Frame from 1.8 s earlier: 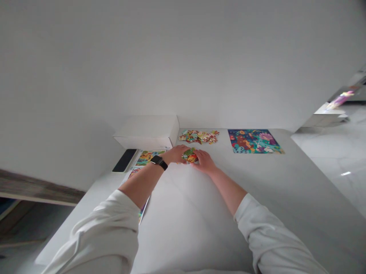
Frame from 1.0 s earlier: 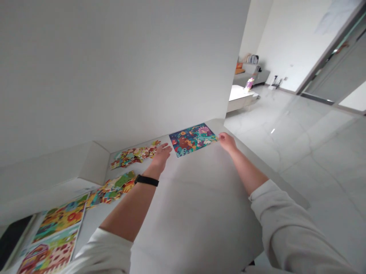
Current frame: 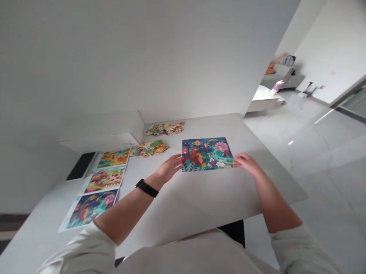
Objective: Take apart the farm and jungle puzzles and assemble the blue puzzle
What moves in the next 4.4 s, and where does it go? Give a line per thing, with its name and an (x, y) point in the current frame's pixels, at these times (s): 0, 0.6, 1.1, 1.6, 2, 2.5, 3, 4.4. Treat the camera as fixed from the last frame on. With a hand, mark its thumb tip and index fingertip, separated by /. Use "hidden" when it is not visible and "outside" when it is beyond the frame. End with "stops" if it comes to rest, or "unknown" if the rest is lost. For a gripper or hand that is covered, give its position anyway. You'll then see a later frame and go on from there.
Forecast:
blue jigsaw puzzle: (208, 154) (171, 184) (178, 180) (179, 181) (178, 183) (176, 183) (178, 183) (177, 188)
left hand: (182, 158)/(182, 156) (130, 196)/(136, 190) (153, 169)/(151, 163) (158, 171)/(157, 165) (157, 168)/(157, 166) (154, 162)/(157, 161) (169, 168)/(168, 160) (165, 159)/(167, 157)
right hand: (235, 158)/(233, 158) (210, 176)/(209, 174) (187, 157)/(187, 155) (187, 162)/(186, 158) (185, 160)/(187, 160) (184, 158)/(184, 159) (181, 167)/(180, 159) (177, 171)/(174, 168)

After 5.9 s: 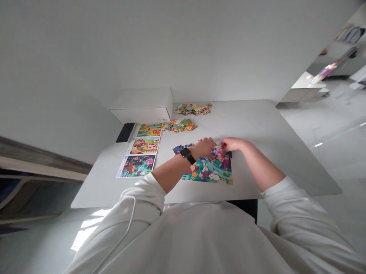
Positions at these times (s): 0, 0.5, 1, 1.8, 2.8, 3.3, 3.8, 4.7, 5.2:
blue jigsaw puzzle: (206, 165) (206, 168) (205, 168) (203, 166) (204, 159) (204, 159) (203, 160) (203, 158) (203, 157)
left hand: (213, 159)/(216, 147) (215, 157)/(217, 152) (212, 148)/(213, 148) (212, 180)/(219, 162) (214, 153)/(217, 146) (216, 153)/(217, 148) (212, 149)/(214, 141) (196, 161)/(196, 149) (177, 158)/(178, 148)
right hand: (223, 154)/(221, 151) (224, 161)/(223, 157) (221, 152)/(219, 148) (223, 168)/(224, 164) (218, 155)/(222, 151) (223, 155)/(224, 150) (227, 149)/(225, 144) (224, 163)/(222, 161) (197, 175)/(189, 165)

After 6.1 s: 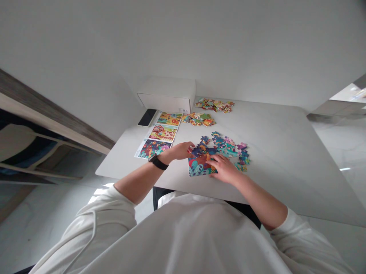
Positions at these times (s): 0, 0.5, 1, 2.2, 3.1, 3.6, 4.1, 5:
left hand: (193, 158)/(194, 148) (193, 150)/(192, 146) (196, 149)/(193, 143) (205, 146)/(209, 147) (201, 148)/(208, 144) (194, 154)/(194, 150) (191, 165)/(195, 158) unknown
right hand: (210, 175)/(205, 163) (208, 172)/(205, 163) (206, 165)/(203, 163) (220, 146)/(216, 146) (216, 158)/(214, 152) (223, 151)/(222, 149) (215, 155)/(209, 145) (220, 151)/(217, 146)

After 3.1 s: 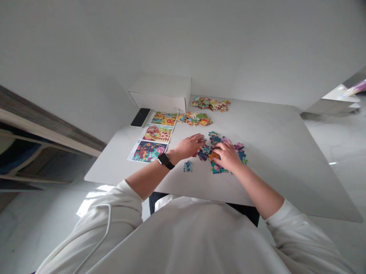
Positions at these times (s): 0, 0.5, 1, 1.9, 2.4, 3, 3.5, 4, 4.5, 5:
left hand: (197, 149)/(205, 145) (191, 156)/(191, 151) (188, 167)/(192, 159) unknown
right hand: (213, 158)/(211, 153) (220, 152)/(219, 150) (212, 155)/(206, 146) (217, 151)/(214, 146) (218, 176)/(216, 172) (210, 152)/(210, 148) (201, 161)/(202, 154) (212, 156)/(211, 156) (228, 142)/(226, 141) (230, 158)/(231, 148)

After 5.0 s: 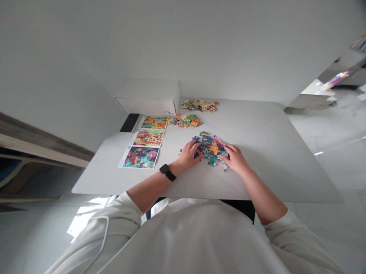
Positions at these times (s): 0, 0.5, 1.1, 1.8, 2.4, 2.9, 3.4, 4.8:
blue jigsaw puzzle: (210, 150) (213, 152) (211, 156) (214, 157) (212, 158) (209, 158) (210, 159) (217, 159)
left hand: (202, 156)/(201, 144) (207, 155)/(209, 145) (210, 144)/(211, 135) (219, 145)/(221, 140) (203, 149)/(203, 140) (201, 145)/(199, 144) (191, 158)/(191, 146) (207, 170)/(207, 155)
right hand: (223, 157)/(222, 146) (217, 143)/(215, 138) (214, 150)/(214, 139) (223, 148)/(224, 144) (230, 150)/(230, 146) (226, 158)/(226, 150) (224, 156)/(226, 149) (216, 145)/(216, 142)

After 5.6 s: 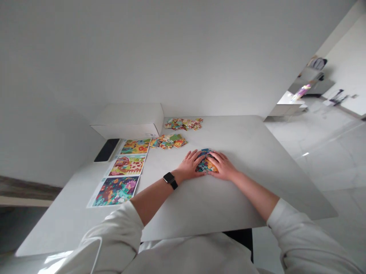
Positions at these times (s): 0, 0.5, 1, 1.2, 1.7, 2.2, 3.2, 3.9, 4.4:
blue jigsaw puzzle: (206, 161) (207, 142) (207, 140) stops
left hand: (205, 175)/(205, 156) (206, 153)/(207, 136) (205, 143)/(203, 131) (194, 137)/(194, 132) (181, 157)/(181, 154) (186, 158)/(186, 156) (188, 160)/(189, 158) (184, 157)/(183, 168) (187, 158)/(184, 169)
right hand: (209, 172)/(206, 158) (209, 151)/(206, 140) (209, 149)/(208, 137) (213, 144)/(213, 138) (216, 146)/(215, 139) (211, 141)/(212, 137) (211, 141)/(210, 138) (191, 169)/(190, 170) (222, 142)/(225, 138)

